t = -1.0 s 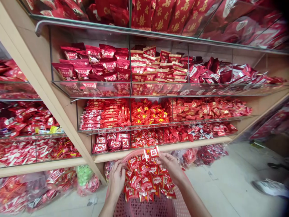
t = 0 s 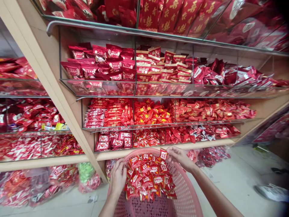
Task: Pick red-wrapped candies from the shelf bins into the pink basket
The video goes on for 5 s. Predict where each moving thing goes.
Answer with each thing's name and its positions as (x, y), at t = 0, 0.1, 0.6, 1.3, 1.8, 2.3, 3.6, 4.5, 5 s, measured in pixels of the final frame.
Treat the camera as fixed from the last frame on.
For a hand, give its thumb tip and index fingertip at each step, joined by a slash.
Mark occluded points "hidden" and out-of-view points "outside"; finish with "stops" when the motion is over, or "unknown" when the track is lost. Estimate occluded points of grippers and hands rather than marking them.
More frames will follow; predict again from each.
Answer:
right hand: (168, 151)/(168, 153) (163, 153)/(164, 155) (154, 164)/(155, 164) (153, 169)/(151, 165) (158, 168)/(155, 160) (154, 161)/(154, 156) (157, 143)/(158, 146) (155, 180)/(158, 183) (150, 177)/(154, 177)

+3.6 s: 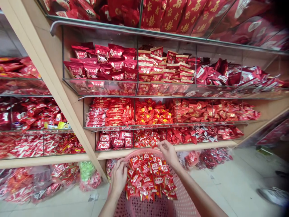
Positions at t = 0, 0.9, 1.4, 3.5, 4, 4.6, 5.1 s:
right hand: (158, 144)/(159, 146) (155, 180)/(158, 183) (151, 177)/(155, 177) (154, 140)/(152, 140) (154, 145)/(153, 148) (166, 172)/(162, 172) (166, 175)/(162, 178)

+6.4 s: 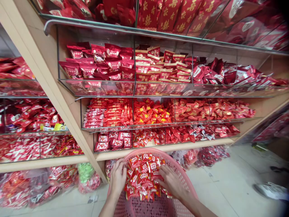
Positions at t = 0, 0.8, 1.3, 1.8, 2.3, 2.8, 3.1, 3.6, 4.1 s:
red candy packet with white label: hidden hidden hidden hidden (138, 155) (134, 167) (129, 164) (127, 180) (130, 179)
left hand: (124, 167)/(127, 164) (124, 167)/(127, 165) (123, 168)/(127, 165) (123, 168)/(127, 165) (123, 168)/(128, 163) (132, 168)/(134, 168) (127, 167)/(128, 168) (127, 179)/(125, 180) (128, 176)/(129, 179)
right hand: (158, 178)/(160, 177) (143, 145)/(143, 143) (142, 145)/(140, 142) unknown

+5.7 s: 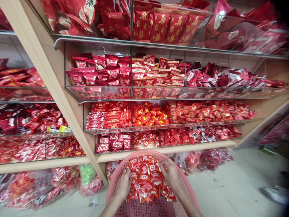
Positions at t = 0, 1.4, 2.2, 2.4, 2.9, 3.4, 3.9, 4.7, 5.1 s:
red candy packet with white label: hidden hidden hidden hidden hidden (142, 148) (138, 169) hidden hidden
left hand: (130, 180)/(132, 171) (120, 172)/(120, 165) stops

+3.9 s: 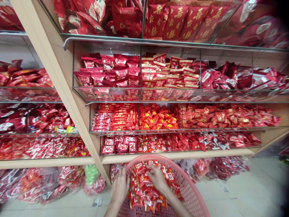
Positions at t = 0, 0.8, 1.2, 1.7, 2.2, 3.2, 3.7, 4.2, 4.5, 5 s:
red candy packet with white label: hidden hidden hidden hidden (147, 159) (146, 168) (154, 164) hidden hidden hidden
left hand: (126, 174)/(126, 167) (126, 175)/(126, 167) (126, 175)/(126, 167) (125, 175)/(126, 166) (129, 171)/(129, 165) (145, 180)/(146, 185) (130, 176)/(132, 174) (127, 174)/(124, 167) stops
right hand: (148, 172)/(146, 169) (141, 181)/(141, 175) (156, 147)/(155, 146) (155, 140)/(156, 144) (154, 159)/(154, 162) (153, 169)/(153, 170) (158, 168)/(158, 162) (151, 168)/(150, 171) (150, 170)/(147, 172) (153, 175)/(150, 169)

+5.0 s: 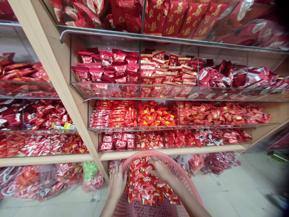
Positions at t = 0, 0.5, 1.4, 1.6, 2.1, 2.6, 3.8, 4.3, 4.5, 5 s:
red candy packet with white label: hidden hidden hidden (151, 142) (160, 158) (160, 162) hidden hidden hidden hidden
red candy packet with white label: hidden hidden hidden hidden hidden hidden hidden hidden (145, 143) (143, 151)
right hand: (150, 170)/(148, 164) (148, 159)/(148, 159) (147, 144)/(147, 146) (154, 140)/(154, 143) (165, 156)/(165, 154) (165, 159)/(165, 156) (148, 143)/(155, 140) unknown

